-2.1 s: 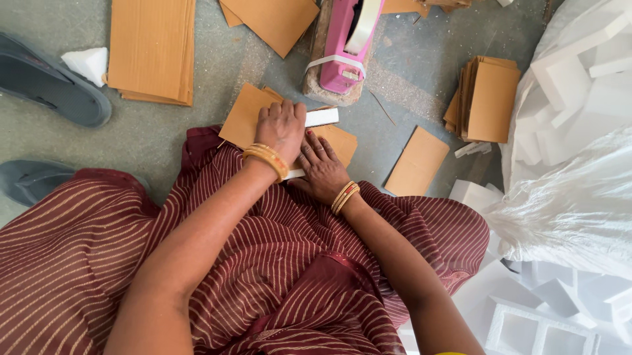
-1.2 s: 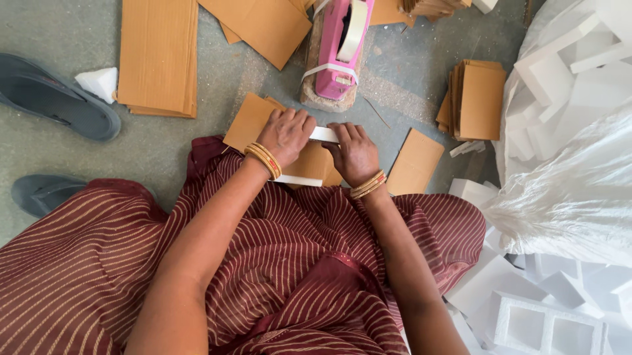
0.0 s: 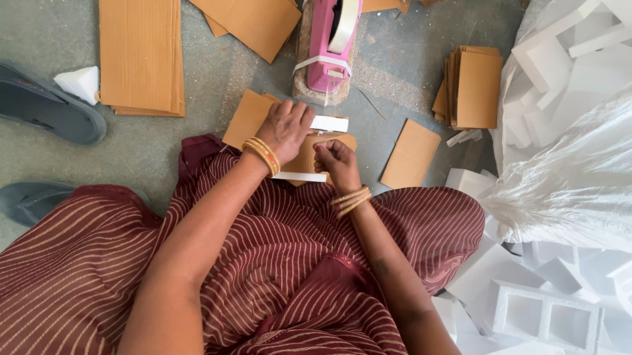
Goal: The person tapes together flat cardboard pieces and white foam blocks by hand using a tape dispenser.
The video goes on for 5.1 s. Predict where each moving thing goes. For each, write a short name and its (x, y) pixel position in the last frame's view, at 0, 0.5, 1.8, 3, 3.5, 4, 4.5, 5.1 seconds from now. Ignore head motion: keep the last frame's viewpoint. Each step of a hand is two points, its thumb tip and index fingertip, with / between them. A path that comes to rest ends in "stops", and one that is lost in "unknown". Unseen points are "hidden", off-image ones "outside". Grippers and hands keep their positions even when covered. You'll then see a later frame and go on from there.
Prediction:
white foam corner lined with cardboard: (307, 144) (310, 147) (310, 161) (300, 144) (300, 136) (301, 141) (305, 140) (318, 137)
left hand: (303, 130)/(307, 113) (310, 137)/(310, 117) (302, 148)/(311, 132) (297, 167)/(293, 169) (313, 157)/(272, 112) (299, 136)/(299, 92) (299, 127)/(298, 107) (316, 128)/(317, 104)
right hand: (319, 147)/(315, 148) (320, 143)/(339, 145) (327, 137)/(336, 116) (322, 154)/(323, 113) (320, 140)/(312, 99) (316, 135)/(309, 100) (344, 56)/(340, 65) (324, 142)/(322, 142)

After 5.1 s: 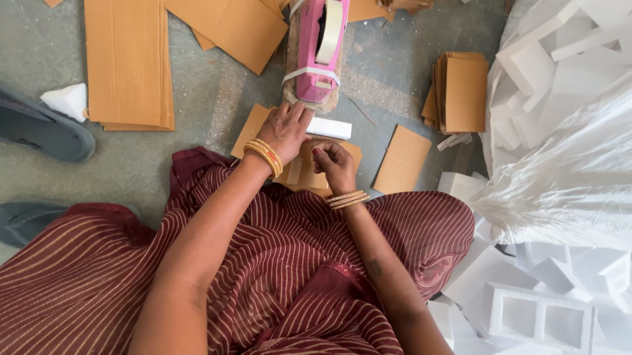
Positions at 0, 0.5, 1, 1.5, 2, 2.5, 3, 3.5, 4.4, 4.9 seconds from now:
white foam corner lined with cardboard: (311, 146) (313, 145) (311, 148) (312, 162) (296, 151) (300, 135) (301, 137) (307, 137) (312, 135) (315, 133)
left hand: (309, 136)/(309, 113) (310, 138)/(310, 113) (293, 134)/(304, 116) (300, 147)/(309, 133) (278, 144)/(267, 126) (284, 183)/(273, 138) (297, 133)/(297, 101) (293, 131)/(291, 104) (296, 126)/(289, 106) (300, 131)/(294, 97)
right hand: (317, 150)/(316, 150) (316, 141)/(333, 145) (328, 99)/(342, 70) (322, 139)/(340, 98) (329, 131)/(328, 119) (325, 148)/(334, 128) (323, 150)/(332, 128) (352, 124)/(352, 107) (309, 152)/(310, 155) (311, 139)/(312, 148)

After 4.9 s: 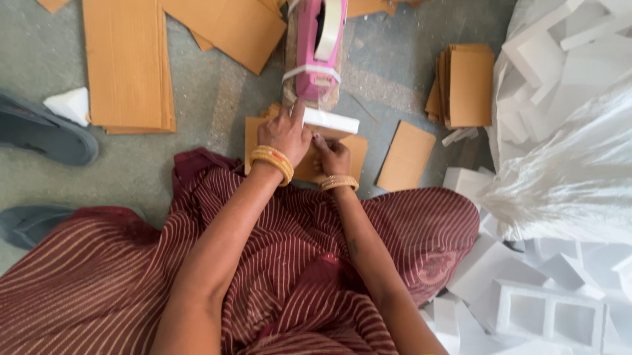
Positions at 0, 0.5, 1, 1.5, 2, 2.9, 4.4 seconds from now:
white foam corner lined with cardboard: (318, 129) (315, 130) (312, 129) (316, 152) (311, 126) (317, 127) hidden
left hand: (302, 127)/(296, 93) (300, 132)/(295, 100) (299, 131)/(296, 101) (306, 150)/(308, 125) (297, 122)/(294, 96) (267, 107)/(266, 90) (276, 145)/(267, 116)
right hand: (314, 135)/(315, 145) (351, 112)/(359, 91) (316, 102)/(329, 68) (319, 131)/(336, 103) (311, 134)/(356, 91) (361, 128)/(371, 104) outside

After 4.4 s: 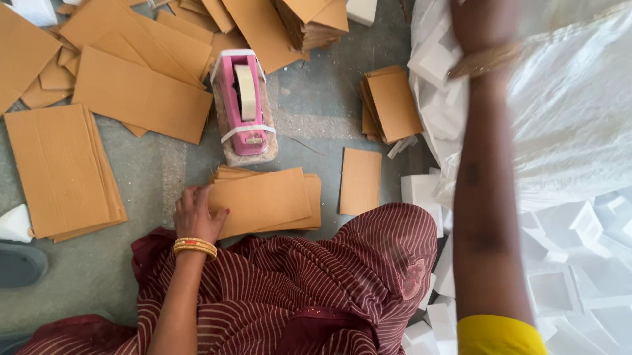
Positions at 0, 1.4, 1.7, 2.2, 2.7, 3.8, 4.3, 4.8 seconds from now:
white L-shaped foam block: hidden hidden (498, 107) (316, 166) (270, 198) (254, 198) (268, 196) (267, 193)
long brown cardboard sheet: (259, 202) (262, 201) (254, 203) (245, 195) (244, 201) (262, 196) (269, 199) (267, 192)
left hand: (225, 211)/(208, 186) (231, 212)/(195, 194) (218, 215)/(194, 209) (208, 199)/(193, 199) (216, 201)/(196, 195) (228, 201)/(215, 184) (242, 202)/(224, 186) (249, 217)/(236, 202)
right hand: (417, 31)/(443, 12) (463, 102)/(475, 103) (537, 108)/(535, 107) (329, 200)/(331, 189) (274, 223)/(283, 212) (314, 168)/(314, 171) (299, 203)/(304, 187) (301, 210)/(302, 189)

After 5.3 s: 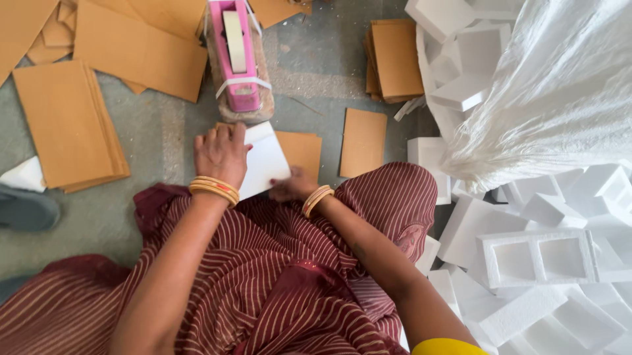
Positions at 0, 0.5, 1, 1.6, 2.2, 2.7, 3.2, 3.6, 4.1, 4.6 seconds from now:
white L-shaped foam block: (257, 160) (261, 150) (264, 146) (261, 151) (250, 149) (256, 153) (253, 156) stops
small folded brown cardboard piece: (398, 60) (398, 60) (400, 56) (339, 72) (263, 167) (264, 162) (255, 165) (256, 163) (255, 165) (254, 159)
left hand: (249, 146)/(237, 131) (253, 141)/(246, 122) (253, 137)/(248, 116) (258, 138)/(256, 118) (265, 134)/(255, 120) (250, 145)/(253, 120) (246, 147)/(246, 125) (241, 149)/(232, 134) (245, 150)/(231, 133) (248, 143)/(239, 127)
right hand: (269, 180)/(274, 175) (383, 97)/(386, 47) (403, 76)/(398, 54) (345, 128)/(345, 101) (272, 186)/(248, 164) (273, 180)/(260, 157) (261, 143)/(261, 123) (264, 141)/(264, 123) (265, 142)/(266, 124) (273, 137)/(260, 119)

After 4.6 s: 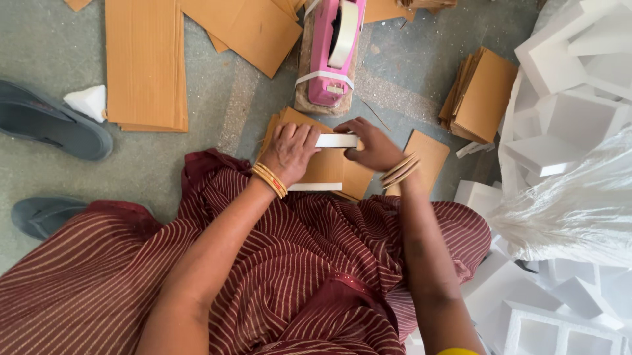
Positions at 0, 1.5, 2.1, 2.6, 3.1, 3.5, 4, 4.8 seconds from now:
white L-shaped foam block: (318, 158) (322, 156) (321, 154) (320, 172) (312, 134) (319, 151) (320, 144) (328, 143)
long brown cardboard sheet: hidden hidden hidden (324, 156) (318, 160) (312, 164) (316, 161) (321, 160)
small folded brown cardboard piece: (317, 165) (321, 167) (320, 163) (315, 182) (312, 141) hidden hidden hidden
left hand: (318, 148)/(314, 130) (309, 142)/(317, 124) (309, 142)/(319, 125) (303, 165)/(315, 149) (277, 138)/(267, 122) (320, 199)/(306, 202) (312, 132)/(323, 98) (314, 132)/(320, 113)
right hand: (345, 149)/(338, 127) (354, 140)/(364, 122) (330, 111)/(346, 73) (326, 144)/(334, 123) (336, 151)/(346, 134) (340, 148)/(338, 116) (325, 139)/(327, 110) (332, 159)/(330, 160)

